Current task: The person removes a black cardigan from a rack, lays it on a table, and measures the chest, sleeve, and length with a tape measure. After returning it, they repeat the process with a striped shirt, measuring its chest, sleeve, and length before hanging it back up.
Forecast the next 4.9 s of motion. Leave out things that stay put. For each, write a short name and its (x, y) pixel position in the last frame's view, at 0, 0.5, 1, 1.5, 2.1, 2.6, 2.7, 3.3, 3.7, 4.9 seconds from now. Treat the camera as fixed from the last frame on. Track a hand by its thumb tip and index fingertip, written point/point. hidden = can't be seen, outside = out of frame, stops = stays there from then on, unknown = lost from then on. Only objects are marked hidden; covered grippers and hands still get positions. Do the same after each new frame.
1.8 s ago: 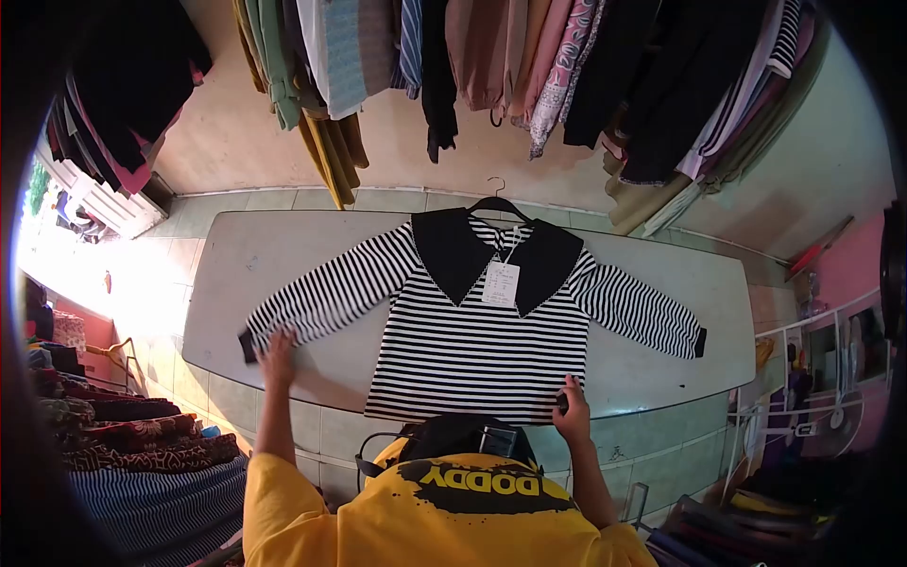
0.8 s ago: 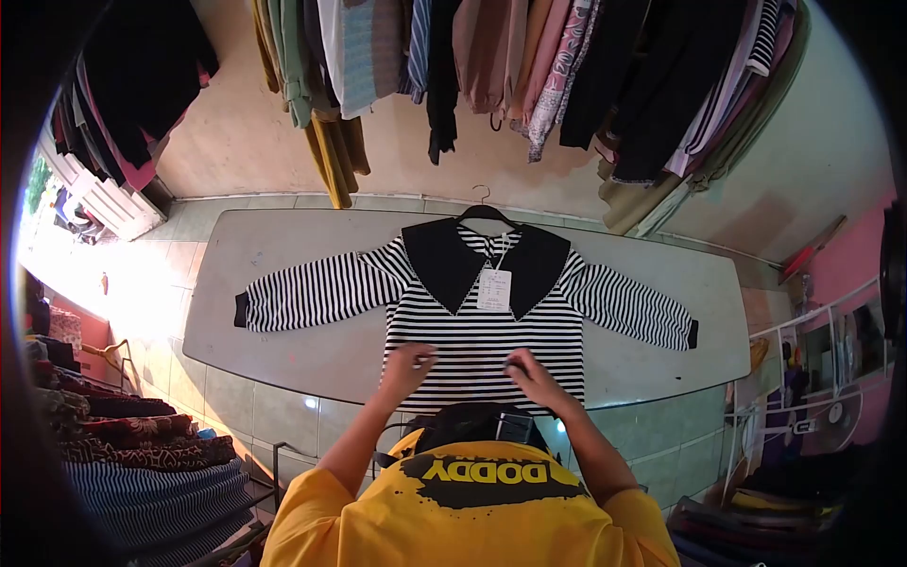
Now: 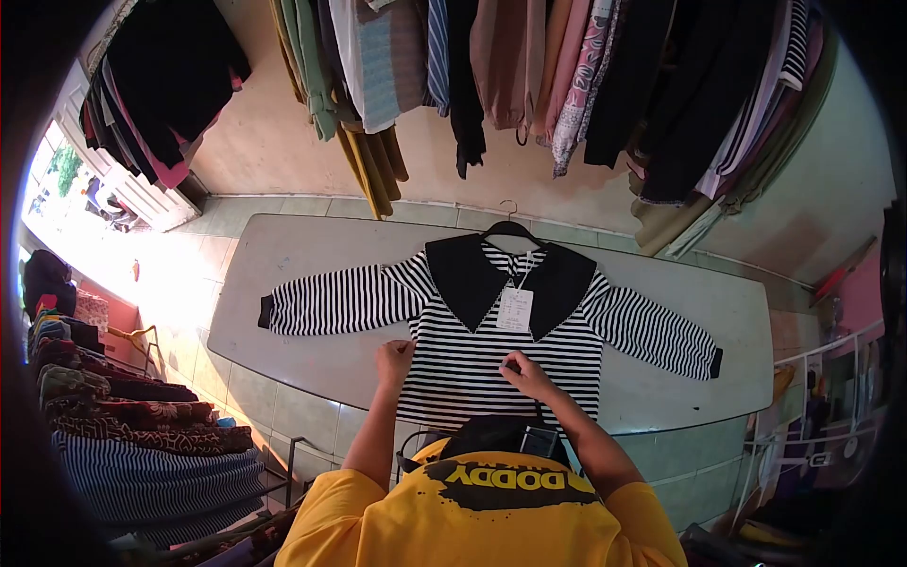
pink-and-black retractable tape measure with strap: (513, 367) (516, 365) (517, 365) (504, 370) (546, 352) (611, 341) (612, 342) (616, 342) (616, 343) (575, 461)
left hand: (413, 342)/(409, 343) (381, 340)/(380, 341) (422, 351)/(407, 324) (490, 366)/(494, 366) (402, 321)/(402, 320) (399, 319)/(395, 317) (400, 318)/(395, 318) (398, 319)/(395, 318) (398, 319)/(397, 319) (453, 269)/(436, 242)
right hand: (499, 371)/(506, 363) (501, 369)/(507, 364) (504, 369)/(507, 363) (493, 370)/(502, 361) (542, 351)/(542, 350) (604, 342)/(605, 341) (607, 343)/(607, 343) (610, 344)/(610, 342) (609, 343)/(611, 343) (574, 449)/(570, 454)

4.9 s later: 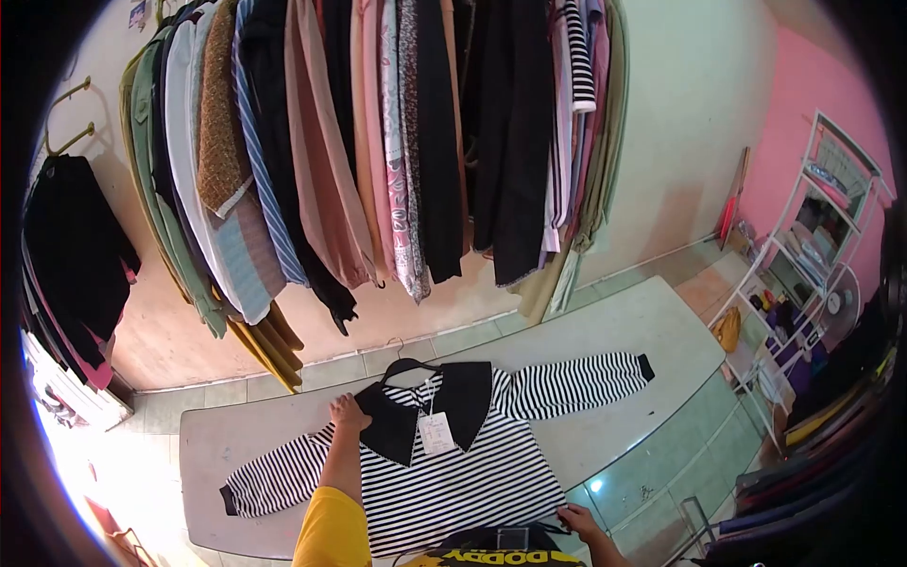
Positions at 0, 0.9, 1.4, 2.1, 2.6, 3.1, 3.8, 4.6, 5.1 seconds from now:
black-and-white striped shirt on a hanger: (448, 461) (423, 453) (408, 445) (418, 453) (426, 454) (416, 451) (424, 450) (410, 463) (411, 454)
pink-and-black retractable tape measure with strap: (565, 517) (493, 434) (489, 423) (492, 484) stops
left hand: (370, 417)/(345, 399) (310, 510)/(303, 516) (295, 518)/(292, 526) (296, 524)/(281, 529) (371, 506)/(346, 493) (372, 504)/(347, 491) (371, 507)/(347, 493) outside (310, 530)/(294, 516)
right hand: (558, 509)/(557, 514) (489, 434)/(494, 417) (472, 437)/(472, 417) (553, 459)/(562, 435) (542, 374)/(552, 367) (508, 447)/(501, 442) (558, 441)/(567, 416) (553, 450)/(564, 427) (549, 453)/(554, 436)

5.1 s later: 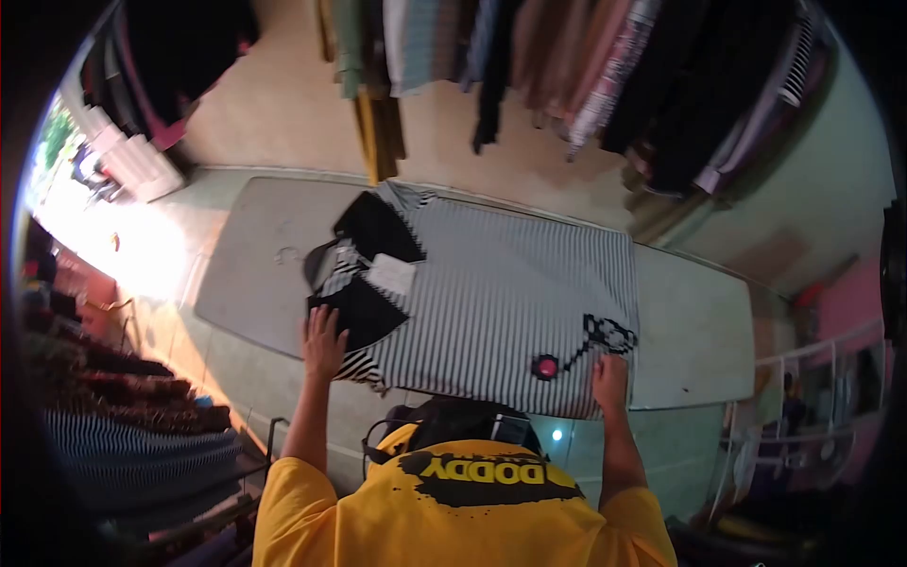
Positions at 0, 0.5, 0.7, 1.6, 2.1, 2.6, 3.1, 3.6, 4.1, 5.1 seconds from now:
pink-and-black retractable tape measure with strap: (546, 367) (546, 367) (546, 367) (685, 374) (495, 350) (485, 355) (561, 361) (561, 345) (561, 344) (582, 344)
right hand: (599, 367)/(611, 354) (601, 358)/(622, 343) (601, 346)/(622, 330) (697, 364)/(692, 358) (497, 346)/(497, 342) (477, 359)/(476, 357) (553, 361)/(559, 363) (553, 344)/(560, 344) (552, 345)/(559, 345) (578, 345)/(582, 345)

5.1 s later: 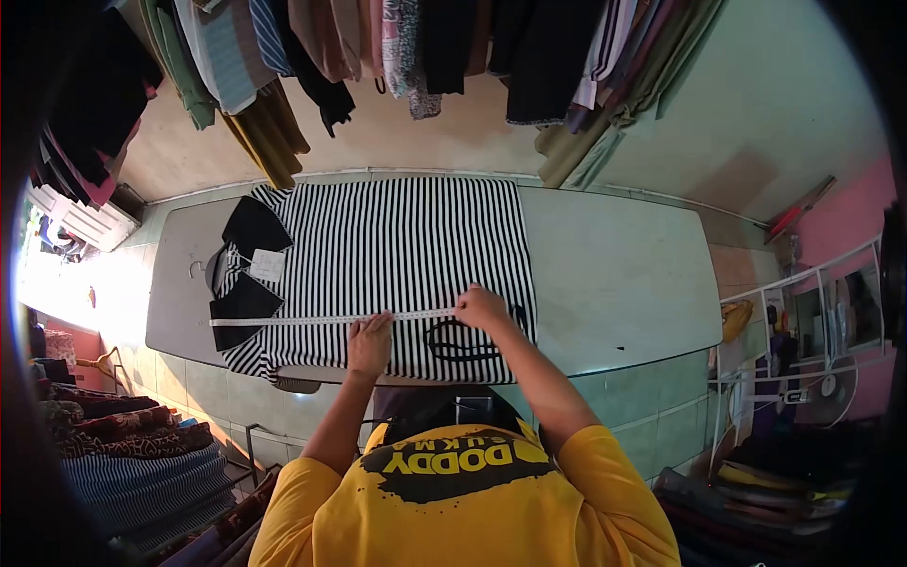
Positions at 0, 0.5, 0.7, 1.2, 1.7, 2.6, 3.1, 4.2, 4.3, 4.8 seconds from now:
black-and-white striped shirt on a hanger: (374, 278) (374, 278) (374, 278) (374, 278) (374, 278) (374, 278) (374, 278) (353, 288) (353, 290) (314, 312)
pink-and-black retractable tape measure with strap: (465, 310) (550, 306) (551, 305) (551, 305) (544, 307) (587, 307) (621, 292) (616, 324) stops
right hand: (458, 312)/(466, 311) (544, 308)/(548, 307) (544, 308)/(548, 308) (545, 308)/(547, 307) (536, 319)/(541, 290) (581, 307)/(587, 300) (602, 303)/(625, 293) (434, 393)/(438, 384) (438, 407)/(444, 399) (355, 322)/(374, 273)

